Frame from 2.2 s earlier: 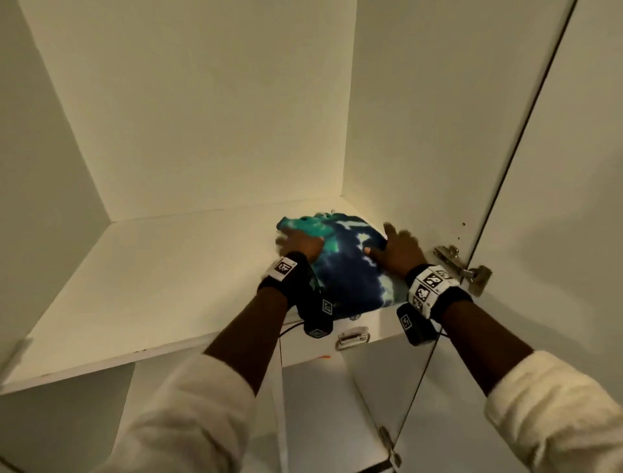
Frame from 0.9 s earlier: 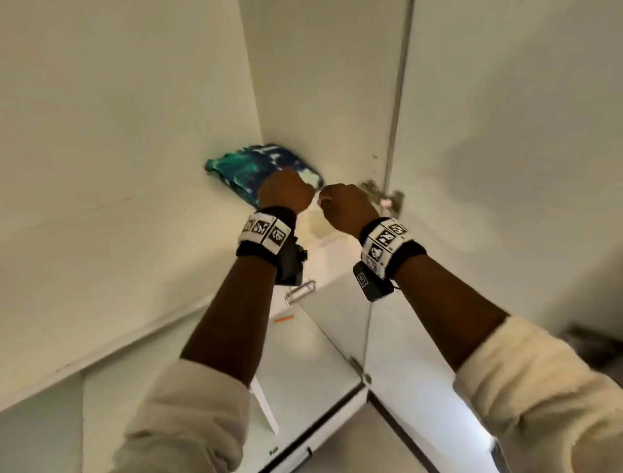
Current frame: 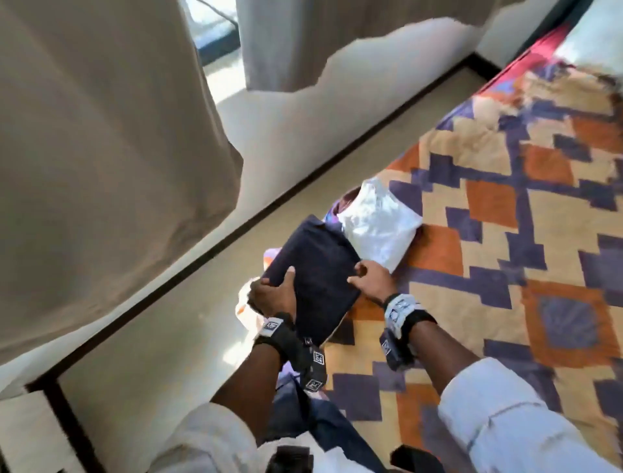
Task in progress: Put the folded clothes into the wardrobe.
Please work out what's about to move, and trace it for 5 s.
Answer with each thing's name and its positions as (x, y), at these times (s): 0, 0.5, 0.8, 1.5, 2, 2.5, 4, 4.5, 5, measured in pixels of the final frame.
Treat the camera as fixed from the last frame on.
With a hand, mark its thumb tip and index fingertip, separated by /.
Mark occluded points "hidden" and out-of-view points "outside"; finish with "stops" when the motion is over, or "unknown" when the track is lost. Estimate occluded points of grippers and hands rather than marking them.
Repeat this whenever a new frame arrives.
stack of dark folded clothes: (313, 276) (304, 273) (303, 272) (286, 304) outside hidden hidden hidden hidden
left hand: (295, 268)/(277, 283) (299, 301)/(287, 300) (298, 296)/(291, 297) (271, 319)/(280, 315) outside unknown
right hand: (347, 285)/(356, 281) (324, 271)/(331, 253) (323, 265)/(323, 262) (303, 289)/(307, 290) outside unknown

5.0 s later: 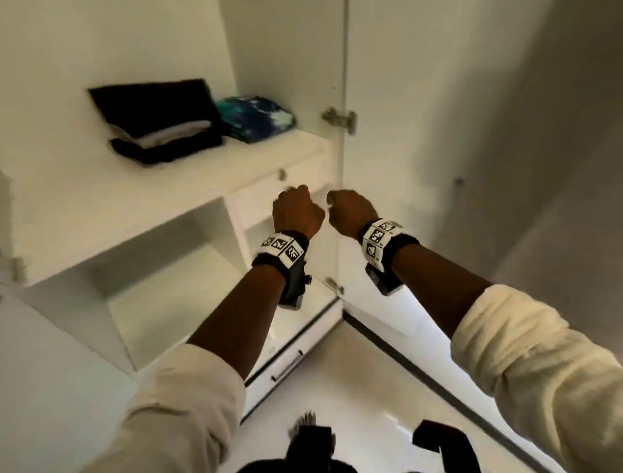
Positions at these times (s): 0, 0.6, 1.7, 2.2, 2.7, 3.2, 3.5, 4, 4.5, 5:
folded shirt stack with white top: outside outside outside outside outside outside outside (275, 202) (92, 158) (103, 180)
left hand: (312, 208)/(306, 203) outside outside outside outside outside outside (241, 219)/(233, 208) (47, 180)/(39, 189) (126, 222)/(70, 174)
right hand: (336, 211)/(331, 207) outside outside outside outside outside outside (312, 218)/(308, 213) (126, 152)/(124, 145) (122, 202)/(90, 155)

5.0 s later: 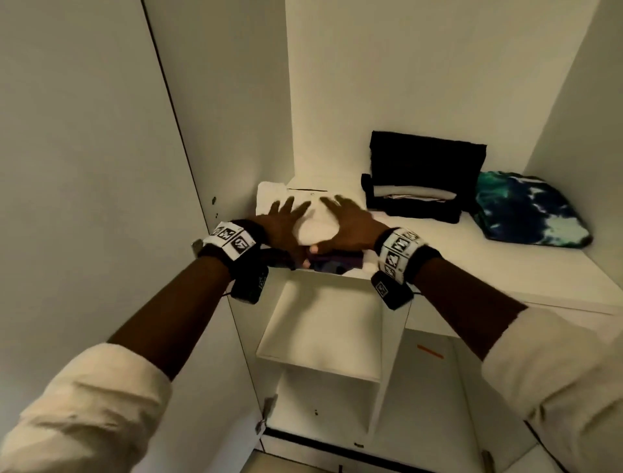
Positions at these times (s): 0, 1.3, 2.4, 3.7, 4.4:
folded shirt stack with white top: (313, 222) (320, 173) (327, 212) (327, 212) hidden
wardrobe door with black handle: (88, 215) (88, 215) (88, 215) hidden (302, 221)
wardrobe door with black handle: outside outside outside hidden (510, 183)
left hand: (306, 262)/(305, 202) (323, 200)/(319, 170) unknown
right hand: (313, 247)/(324, 196) (325, 201)/(337, 176) unknown

